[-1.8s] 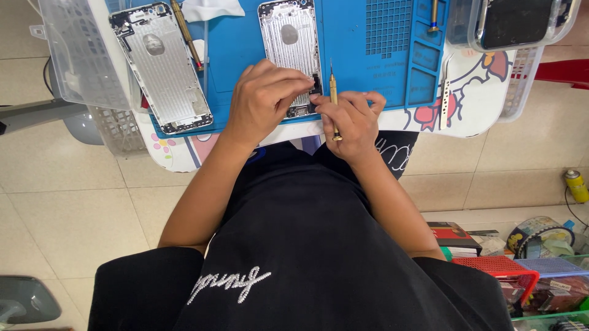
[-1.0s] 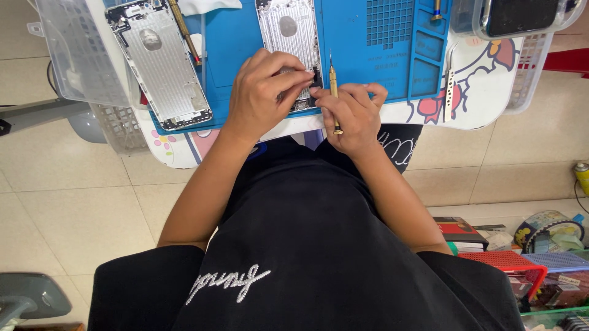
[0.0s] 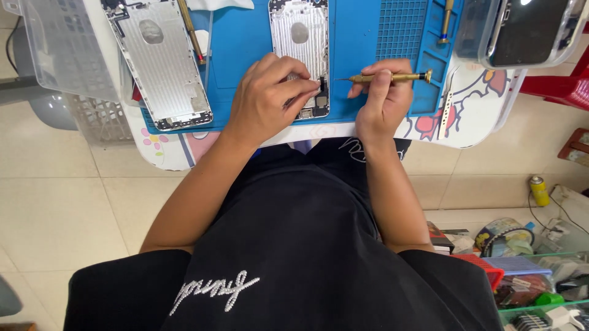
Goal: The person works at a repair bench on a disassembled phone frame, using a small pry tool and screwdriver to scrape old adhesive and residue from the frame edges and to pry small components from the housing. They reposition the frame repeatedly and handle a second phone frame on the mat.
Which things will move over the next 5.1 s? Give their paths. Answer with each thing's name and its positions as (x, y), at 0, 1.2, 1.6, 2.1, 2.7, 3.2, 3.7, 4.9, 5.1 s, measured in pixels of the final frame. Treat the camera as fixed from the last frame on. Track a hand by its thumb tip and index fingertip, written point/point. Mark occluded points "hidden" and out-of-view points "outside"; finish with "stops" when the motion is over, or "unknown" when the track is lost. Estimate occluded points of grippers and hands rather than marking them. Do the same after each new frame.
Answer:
gold precision screwdriver: (385, 78) (366, 77) (364, 78) (359, 81) (356, 82) (354, 82) (344, 79) (352, 86) (367, 69)
right hand: (383, 70)/(372, 70) (350, 76)/(350, 72) (347, 77)/(348, 73) (340, 81)/(344, 76) (337, 82)/(343, 76) (331, 79)/(340, 76) (328, 82)/(344, 59) (341, 89)/(351, 85) (356, 72)/(367, 69)

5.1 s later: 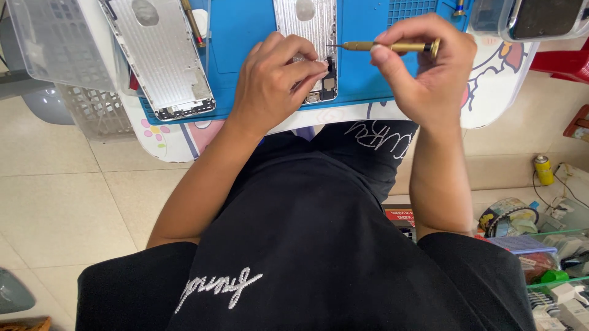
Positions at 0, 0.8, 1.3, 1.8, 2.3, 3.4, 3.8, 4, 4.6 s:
gold precision screwdriver: (384, 47) (372, 67) (373, 68) (368, 66) (358, 56) (346, 70) stops
right hand: (372, 50)/(384, 47) (367, 67)/(367, 57) (366, 69)/(367, 59) (358, 66)/(361, 60) (348, 59)/(356, 55) (339, 73)/(364, 64) (340, 75)/(365, 67) stops

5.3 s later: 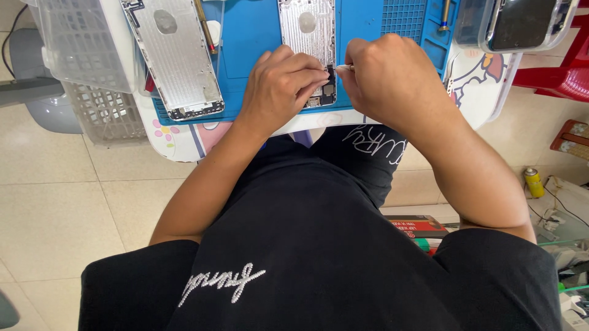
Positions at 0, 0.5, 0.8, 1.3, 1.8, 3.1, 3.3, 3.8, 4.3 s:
gold precision screwdriver: (349, 68) (353, 68) (353, 65) (429, 36) (411, 51) (375, 43) (394, 50) (377, 70) (375, 72)
left hand: (325, 82)/(323, 78) (327, 80)/(324, 77) (328, 78)/(326, 74) (328, 80)/(329, 77) (323, 67)/(328, 57) (318, 61)/(326, 42) (321, 61)/(328, 42) (335, 86)/(335, 60) (336, 86)/(334, 71)
right hand: (343, 72)/(358, 69) (347, 73)/(357, 66) (345, 67)/(355, 64) (417, 39)/(421, 29) (404, 48)/(414, 41) (370, 51)/(370, 31) (405, 56)/(392, 45) (394, 66)/(379, 65) (392, 66)/(376, 65)

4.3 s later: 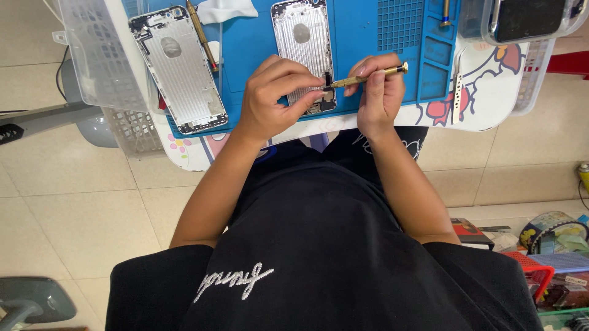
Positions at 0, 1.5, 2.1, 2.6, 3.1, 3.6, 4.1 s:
gold precision screwdriver: (364, 78) (369, 76) (367, 76) (367, 84) (357, 85) (352, 87) (336, 95)
left hand: (324, 95)/(321, 81) (325, 91)/(321, 82) (325, 93)/(318, 83) (310, 78)/(314, 69) (320, 84)/(318, 74) stops
right hand: (379, 71)/(366, 71) (380, 72)/(367, 71) (378, 72)/(365, 71) (373, 80)/(362, 79) (354, 85)/(350, 82) (349, 88)/(347, 84) (322, 91)/(326, 86)

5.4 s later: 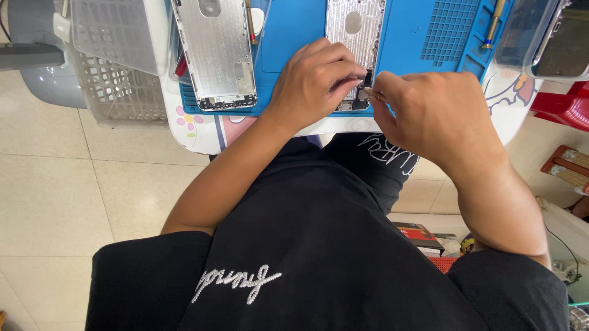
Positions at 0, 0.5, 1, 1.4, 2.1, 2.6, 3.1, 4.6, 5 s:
gold precision screwdriver: (378, 95) (382, 93) (474, 46) (449, 55) (443, 64) (444, 61) (411, 91) stops
left hand: (357, 84)/(360, 74) (356, 83)/(360, 74) (356, 75)/(363, 65) (356, 76)/(362, 63) (358, 74)/(368, 61) (358, 75)/(367, 62) (366, 102)/(364, 81) (366, 98)/(355, 93) (367, 100)/(355, 93)
right hand: (371, 97)/(394, 94) (373, 94)/(387, 88) (458, 59)/(452, 58) (445, 58)/(454, 46) (443, 63)/(444, 59) (444, 60)/(444, 56) (427, 91)/(414, 84) (425, 91)/(412, 84) (423, 95)/(412, 86)

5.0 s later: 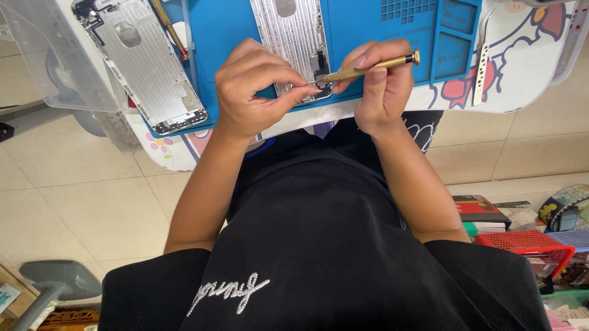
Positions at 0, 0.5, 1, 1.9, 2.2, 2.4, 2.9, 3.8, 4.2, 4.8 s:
gold precision screwdriver: (365, 70) (363, 69) (361, 68) (359, 94) (355, 92) (353, 92) (351, 93) (330, 103) (319, 105) (328, 106)
left hand: (317, 88)/(299, 84) (316, 88)/(298, 84) (315, 87)/(296, 82) (312, 92)/(307, 60) (313, 94)/(308, 60) (313, 94)/(308, 61) (311, 93)/(308, 64) stops
right hand: (376, 70)/(367, 60) (373, 70)/(365, 60) (372, 70)/(362, 60) (356, 101)/(352, 85) (350, 98)/(348, 85) (348, 97)/(346, 85) (346, 96)/(345, 85) (318, 104)/(322, 98) (324, 116)/(321, 101) (322, 114)/(344, 103)

